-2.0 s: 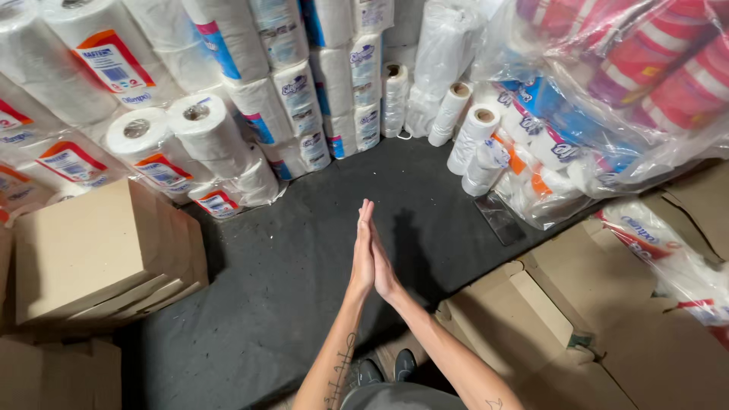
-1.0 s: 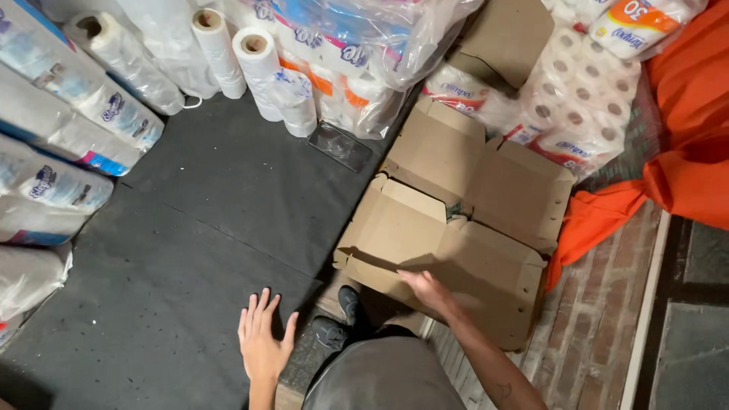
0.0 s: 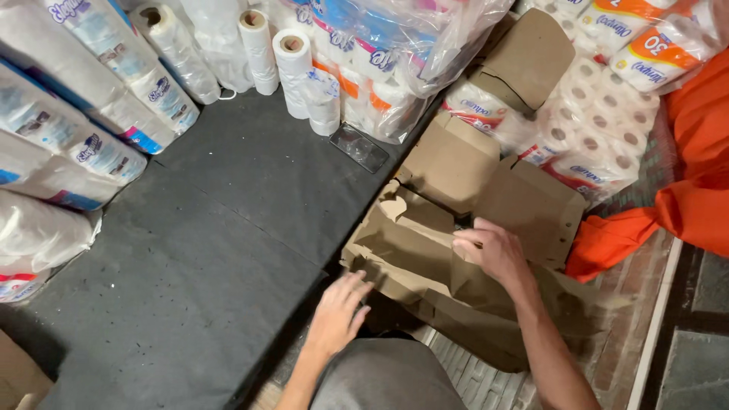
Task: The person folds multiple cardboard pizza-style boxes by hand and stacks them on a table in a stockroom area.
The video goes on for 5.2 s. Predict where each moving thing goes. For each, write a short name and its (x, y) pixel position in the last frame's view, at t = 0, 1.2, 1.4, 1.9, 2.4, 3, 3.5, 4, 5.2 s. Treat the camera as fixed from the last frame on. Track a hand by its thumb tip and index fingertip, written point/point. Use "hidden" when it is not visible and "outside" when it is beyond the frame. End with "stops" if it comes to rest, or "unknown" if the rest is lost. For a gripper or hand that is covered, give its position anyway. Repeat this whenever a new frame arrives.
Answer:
brown cardboard pizza box: (469, 277) (165, 263) (171, 257) (170, 248) (191, 230) (174, 233) (179, 233) (175, 265) (213, 223)
left hand: (361, 302)/(361, 285) (268, 335)/(273, 331) (233, 312)/(229, 300) (239, 279)/(233, 277) (248, 288)/(226, 280) (179, 354)/(185, 344) (202, 325)/(191, 325) (156, 320)/(167, 303) (279, 259)/(268, 259)
right hand: (458, 246)/(457, 236) (265, 310)/(232, 302) (283, 271)/(270, 262) (261, 262)/(268, 264) (275, 244)/(283, 248) (233, 296)/(231, 297) (233, 293)/(231, 298) (294, 247)/(301, 252) (329, 256)/(336, 252)

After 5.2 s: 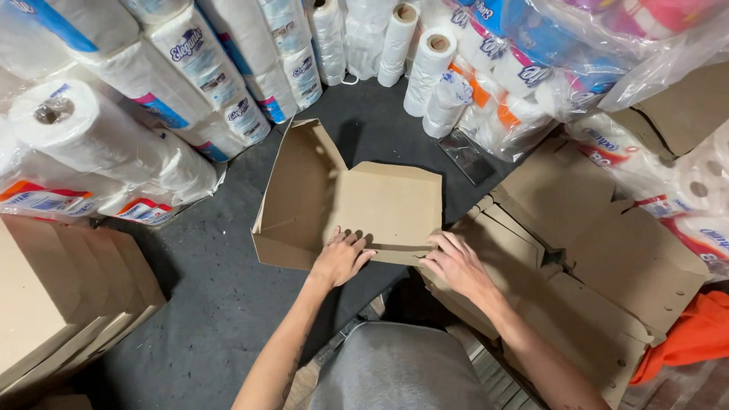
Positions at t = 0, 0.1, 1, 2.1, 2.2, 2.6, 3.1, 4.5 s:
brown cardboard pizza box: (344, 210) (344, 210) (335, 211) (330, 201) (320, 196) (310, 188) (307, 187) (296, 188)
left hand: (376, 253)/(363, 248) (376, 252)/(362, 247) (311, 264)/(312, 262) (290, 320)/(294, 300) (329, 331)/(335, 292) (304, 319)/(301, 288) (269, 304)/(271, 302) (297, 306)/(289, 289)
right hand: (424, 262)/(431, 260) (419, 260)/(428, 260) (346, 264)/(353, 258) (368, 224)/(384, 214) (369, 213)/(373, 189) (393, 277)/(373, 268) (383, 260)/(390, 260) (340, 190)/(346, 158)

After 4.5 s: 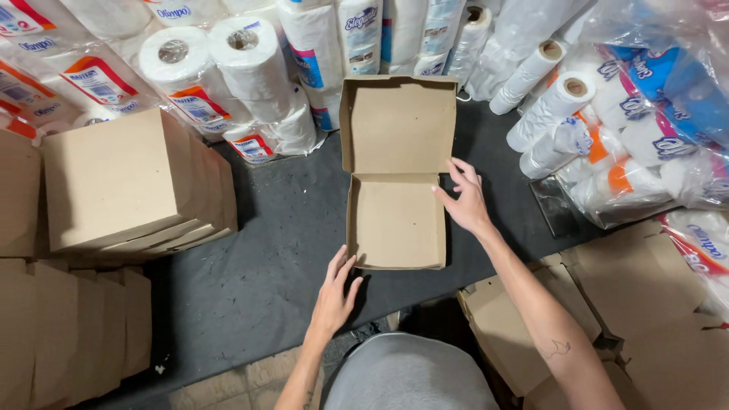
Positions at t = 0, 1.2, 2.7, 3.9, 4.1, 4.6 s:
brown cardboard pizza box: (396, 174) (395, 222) (208, 194) hidden hidden hidden
brown cardboard pizza box: (552, 347) (552, 347) (552, 347) (603, 376) (666, 400) (624, 200)
left hand: (360, 279)/(357, 261) (357, 248)/(351, 252) (185, 264)/(164, 283) (415, 261)/(412, 251) (450, 324)/(452, 318) (443, 327)/(444, 321)
right hand: (433, 190)/(448, 164) (426, 249)/(440, 239) (402, 282)/(391, 255) (550, 352)/(557, 358) (598, 360)/(602, 367) (494, 256)/(474, 238)

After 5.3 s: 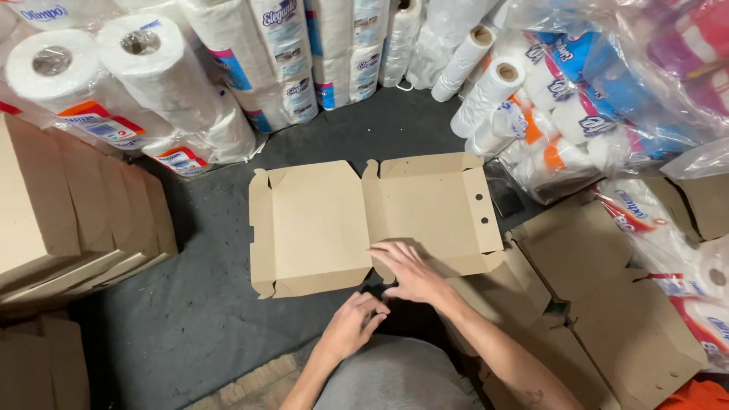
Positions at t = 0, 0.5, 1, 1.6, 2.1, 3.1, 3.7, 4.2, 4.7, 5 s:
brown cardboard pizza box: (374, 225) (374, 224) (373, 216) (364, 212) (356, 210) (327, 205) (366, 200) (347, 198) (336, 203) (328, 202)
left hand: (385, 316)/(387, 315) (368, 269)/(373, 259) (372, 263)/(367, 254) (272, 290)/(269, 274) (286, 270)/(282, 265) (357, 277)/(345, 263) (379, 261)/(365, 253) (320, 251)/(321, 240) (314, 253)/(314, 242) (312, 259)/(311, 247)
right hand: (382, 294)/(363, 255) (420, 254)/(420, 258) (397, 255)/(396, 256) (333, 286)/(323, 264) (328, 265)/(332, 265) (382, 323)/(380, 290) (408, 272)/(418, 272) (436, 262)/(427, 229) (346, 249)/(353, 245) (335, 259)/(339, 258)

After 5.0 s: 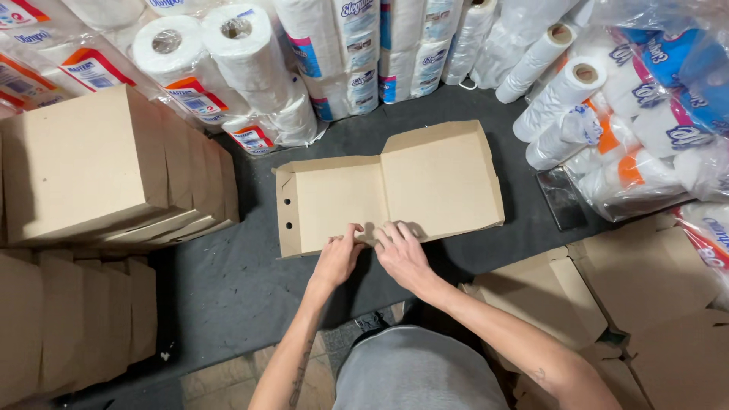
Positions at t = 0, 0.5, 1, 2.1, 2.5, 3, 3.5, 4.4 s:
brown cardboard pizza box: (385, 191) (390, 189) (373, 175) (370, 168) (369, 170) (379, 206) (376, 220) (351, 216)
left hand: (360, 246)/(361, 234) (321, 280)/(323, 274) (346, 295)/(355, 269) (333, 261)/(332, 253) (333, 278)/(340, 270) (331, 269)/(333, 258) (337, 256)/(330, 259) (312, 279)/(291, 264)
right hand: (383, 248)/(386, 248) (421, 212)/(442, 209) (439, 273)/(417, 257) (414, 257)/(419, 256) (409, 200)/(410, 175) (426, 203)/(421, 181) (411, 241)/(419, 229) (392, 258)/(395, 231)

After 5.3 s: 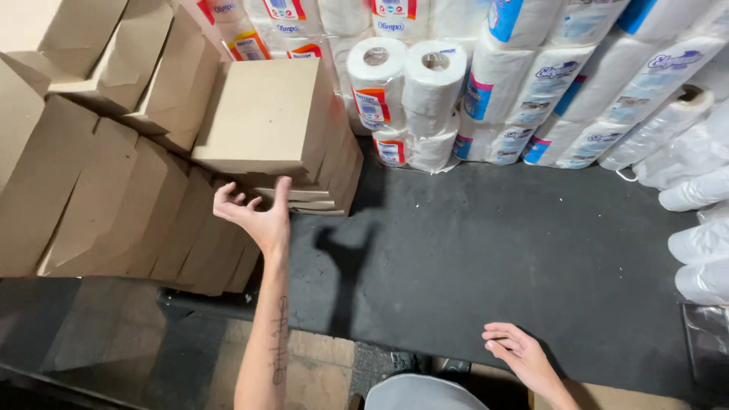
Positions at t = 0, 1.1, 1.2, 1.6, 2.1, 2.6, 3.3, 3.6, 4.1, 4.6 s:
brown cardboard pizza box: hidden outside outside outside outside (556, 283) (511, 287) (519, 287) (537, 280) (539, 272)
left hand: (264, 176)/(232, 192) outside/(522, 408) outside (519, 409)/(520, 408) outside/(521, 404) (480, 390)/(479, 374) (477, 335)/(480, 327) (490, 328)/(493, 320) (475, 345)/(477, 319) (397, 296)/(403, 293)
right hand: (488, 344)/(483, 331) outside outside outside outside (469, 312)/(437, 285) (544, 352)/(545, 351) (529, 341)/(528, 343) (535, 323)/(530, 332) (458, 305)/(457, 300)

